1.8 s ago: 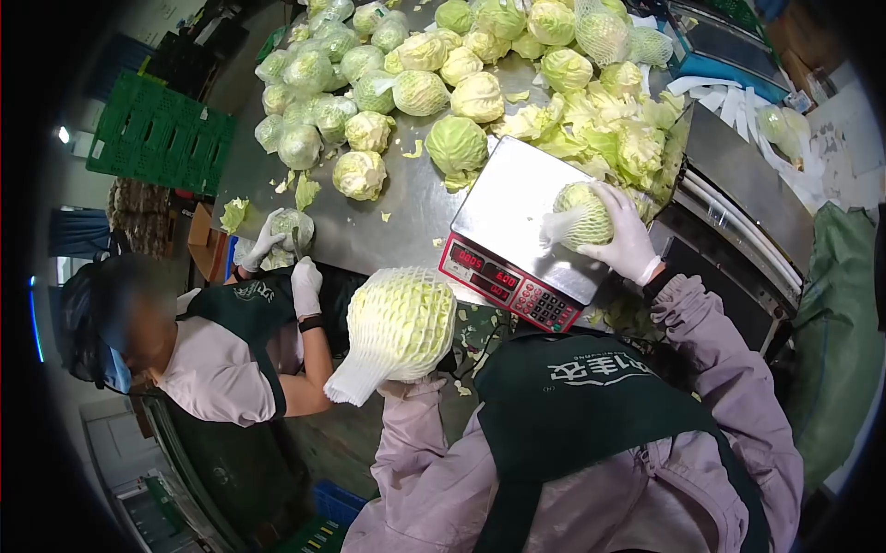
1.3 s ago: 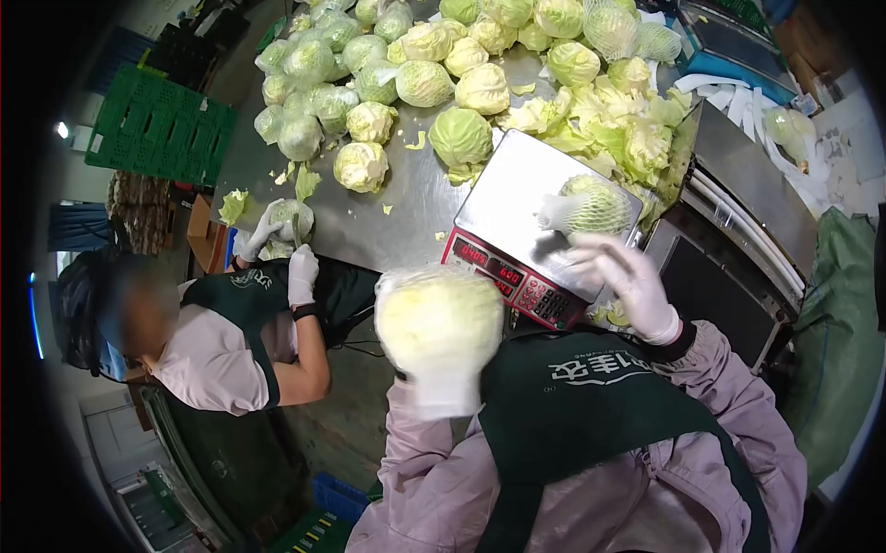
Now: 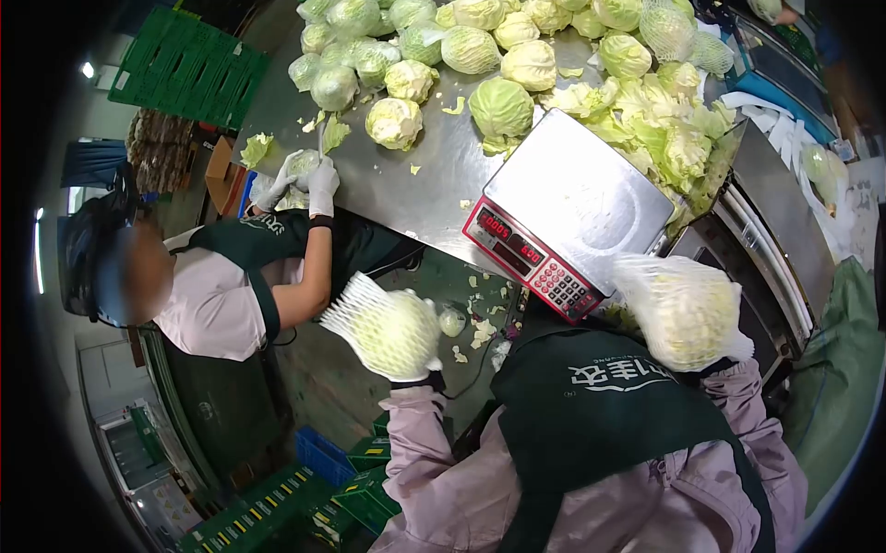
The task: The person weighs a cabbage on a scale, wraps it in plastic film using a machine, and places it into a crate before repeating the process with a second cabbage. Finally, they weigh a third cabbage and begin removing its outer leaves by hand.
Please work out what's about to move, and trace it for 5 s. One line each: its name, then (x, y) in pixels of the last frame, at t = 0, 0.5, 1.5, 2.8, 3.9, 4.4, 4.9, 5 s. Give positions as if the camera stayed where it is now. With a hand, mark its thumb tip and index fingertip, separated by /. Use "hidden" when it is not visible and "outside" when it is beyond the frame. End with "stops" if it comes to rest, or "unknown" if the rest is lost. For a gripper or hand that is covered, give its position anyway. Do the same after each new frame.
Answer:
pale cabbage in foam net: (688, 317) (502, 389) (487, 397) (807, 260) (802, 253) stops
green cabbage in foam net: (396, 333) (466, 298) (438, 333) (814, 198) (816, 212) stops
left hand: (357, 336)/(394, 294) (416, 287)/(452, 254) (528, 379)/(546, 354) (834, 175)/(831, 180) (833, 232)/(836, 197) (835, 231)/(842, 197) (801, 218)/(810, 205) (761, 233)/(779, 245)
right hand: (733, 281)/(667, 275) (494, 354)/(476, 346) (574, 309)/(575, 325) (839, 273)/(821, 249) (832, 238)/(843, 223) (839, 240)/(845, 228) (856, 302)/(861, 288) (819, 328)/(818, 314)

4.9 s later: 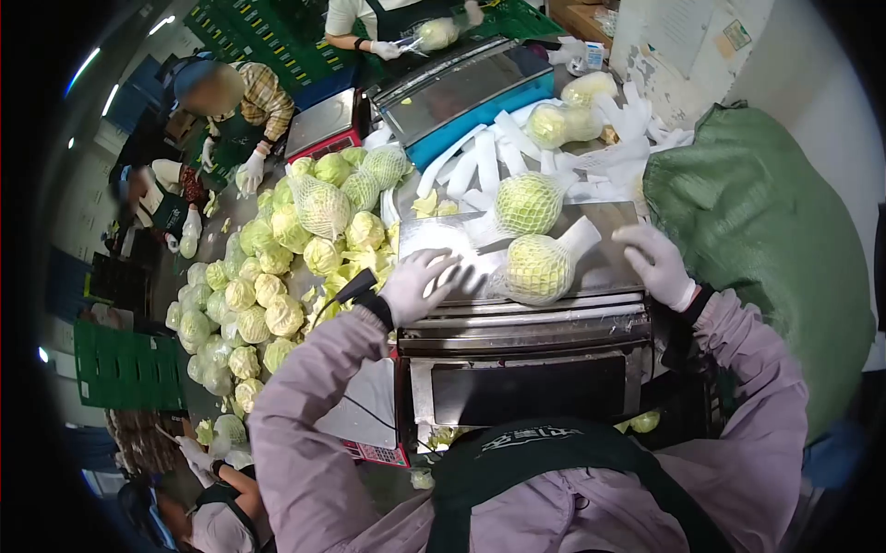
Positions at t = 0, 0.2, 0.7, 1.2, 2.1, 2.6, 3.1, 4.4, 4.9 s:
pale cabbage in foam net: (537, 268) (537, 268) (537, 268) (537, 268) (534, 200) (537, 204) (534, 216) (487, 468) (509, 470)
green cabbage in foam net: (527, 205) (527, 205) (527, 205) (527, 205) (534, 260) (534, 264) (537, 270) (461, 422) (498, 416)
sheet of plastic film: hidden (534, 312) (535, 361) (532, 244) (534, 239) (540, 243) (538, 252) (485, 439) (510, 442)
left hand: (451, 287)/(459, 258) (442, 329)/(473, 316) (447, 368)/(449, 368) (478, 241)/(490, 213) (502, 200)/(514, 236) (493, 258)/(498, 201) (518, 272)/(519, 230) (364, 427)/(368, 441) (478, 446)/(493, 446)
right hand: (635, 244)/(626, 224) (622, 311)/(596, 311) (628, 359)/(630, 365) (580, 210)/(560, 176) (555, 226)/(565, 251) (576, 247)/(559, 185) (559, 252)/(556, 187) (613, 415)/(603, 432) (564, 441)/(559, 457)

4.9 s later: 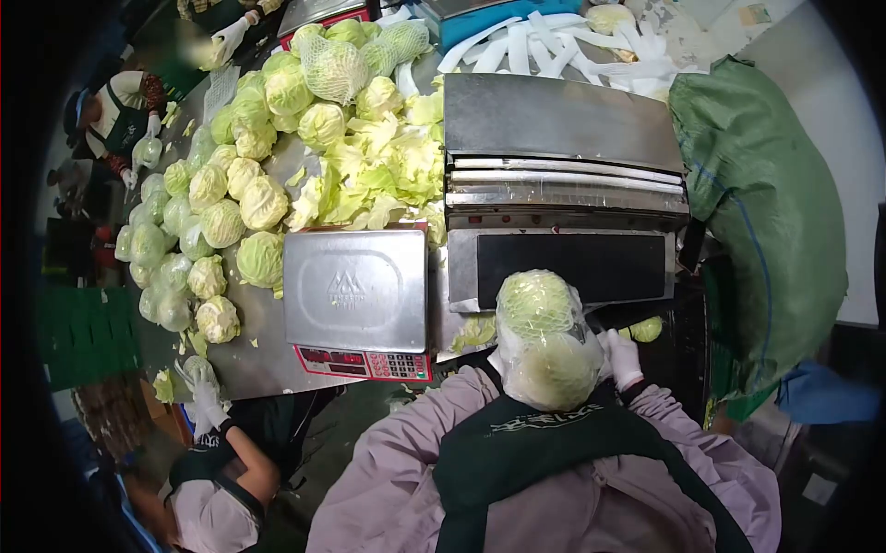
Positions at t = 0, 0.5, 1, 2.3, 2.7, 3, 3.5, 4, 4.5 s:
pale cabbage in foam net: (550, 371) (600, 409) (579, 418) (604, 42) (613, 52) stops
green cabbage in foam net: (536, 306) (513, 423) (488, 422) (595, 42) (597, 53) stops
sheet of plastic film: (544, 339) (569, 428) (533, 413) (599, 43) (605, 52) stops
bare green cabbage: (262, 259) (262, 259) (262, 259) (262, 259) (262, 259) (261, 258) (265, 285) (327, 301) (327, 301)
left hand: (537, 332)/(551, 332) (583, 426)/(604, 401) (531, 405)/(542, 395) (398, 288)/(384, 282) (251, 276)/(253, 302) (254, 240)/(235, 280) (256, 290)/(236, 268) (279, 317)/(262, 303) (267, 380)/(251, 366)
right hand: (612, 328)/(606, 347) (671, 465)/(685, 456) (495, 344)/(504, 352) (626, 24)/(624, 11) (640, 31)/(642, 28) (665, 48)/(660, 41) (599, 73)/(592, 62) (599, 160)/(584, 139) (495, 244)/(475, 230)

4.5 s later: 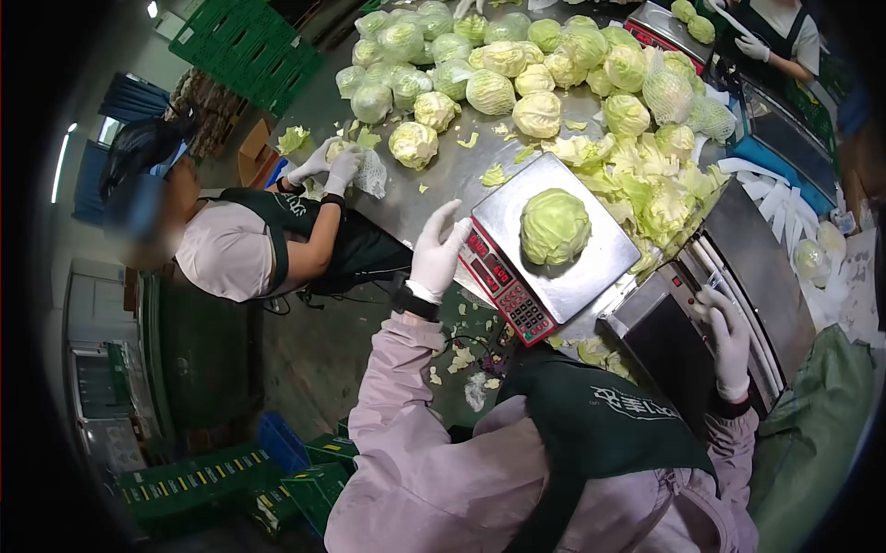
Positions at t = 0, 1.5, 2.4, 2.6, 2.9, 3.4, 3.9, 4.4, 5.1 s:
bare green cabbage: (555, 228) (556, 228) (589, 283) (598, 287) (605, 300) (617, 350) (631, 349) (647, 349) (644, 349)
left hand: (472, 225)/(460, 203) (541, 210)/(532, 201) (533, 268)/(584, 251) (552, 277)/(587, 261) (569, 291)/(589, 272) (612, 356)/(609, 299) (631, 349)/(628, 302) (643, 353)/(644, 300) (638, 343)/(636, 304)
right hand: (713, 310)/(706, 291) (578, 214)/(590, 207) (634, 307)/(648, 271) (642, 311)/(651, 287) (651, 320)/(660, 297) (636, 345)/(642, 317) (661, 338)/(665, 321) (689, 330)/(691, 325) (683, 356)/(685, 342)

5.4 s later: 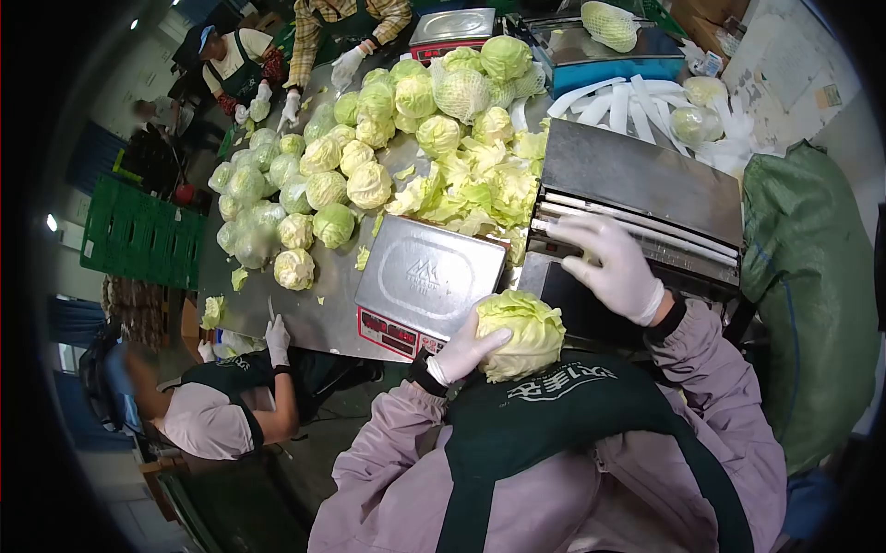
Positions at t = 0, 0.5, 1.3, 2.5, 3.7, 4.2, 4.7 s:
bare green cabbage: (519, 336) (526, 336) (522, 339) (524, 352) (519, 338) (520, 348) (525, 355)
torn cabbage leaf: hidden (543, 274) (547, 272) (493, 266) stops
left hand: (508, 334)/(499, 301) (518, 343)/(504, 295) (510, 372)/(498, 294) (518, 367)/(527, 292) (503, 336)/(505, 290) (507, 359)/(515, 294) (518, 353)/(521, 299)
right hand: (566, 267)/(561, 242) (551, 261)/(552, 260) (559, 249)/(559, 243) (522, 336)/(513, 316) (519, 310)/(515, 292) (546, 321)/(537, 272) (557, 331)/(537, 306)

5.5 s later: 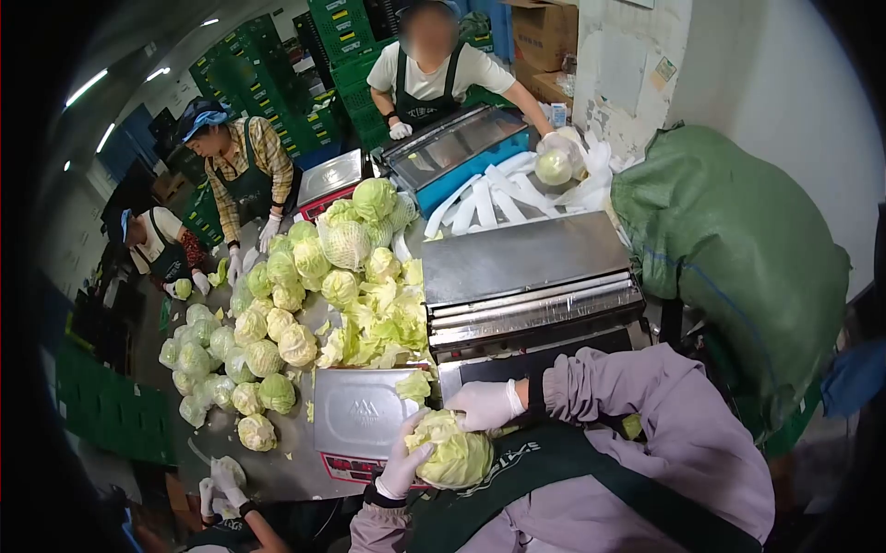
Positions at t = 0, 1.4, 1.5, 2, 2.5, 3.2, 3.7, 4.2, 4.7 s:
bare green cabbage: (451, 449) (446, 461) (448, 461) (434, 459) (433, 450) (439, 443) (429, 449) (388, 455) (376, 472)
left hand: (432, 446)/(427, 412) (421, 460)/(423, 424) (421, 467)/(419, 425) (408, 465)/(406, 425) (411, 454)/(409, 416) (419, 441)/(413, 409) (400, 451)/(404, 422) (350, 469)/(366, 443) (339, 486)/(356, 442)
right hand: (459, 425)/(457, 417) (455, 419)/(457, 425) (458, 421)/(456, 430) (436, 429)/(446, 428) (441, 425)/(439, 423) (452, 420)/(448, 417) (435, 413)/(440, 409) (397, 367)/(407, 367) (366, 463)/(331, 441)

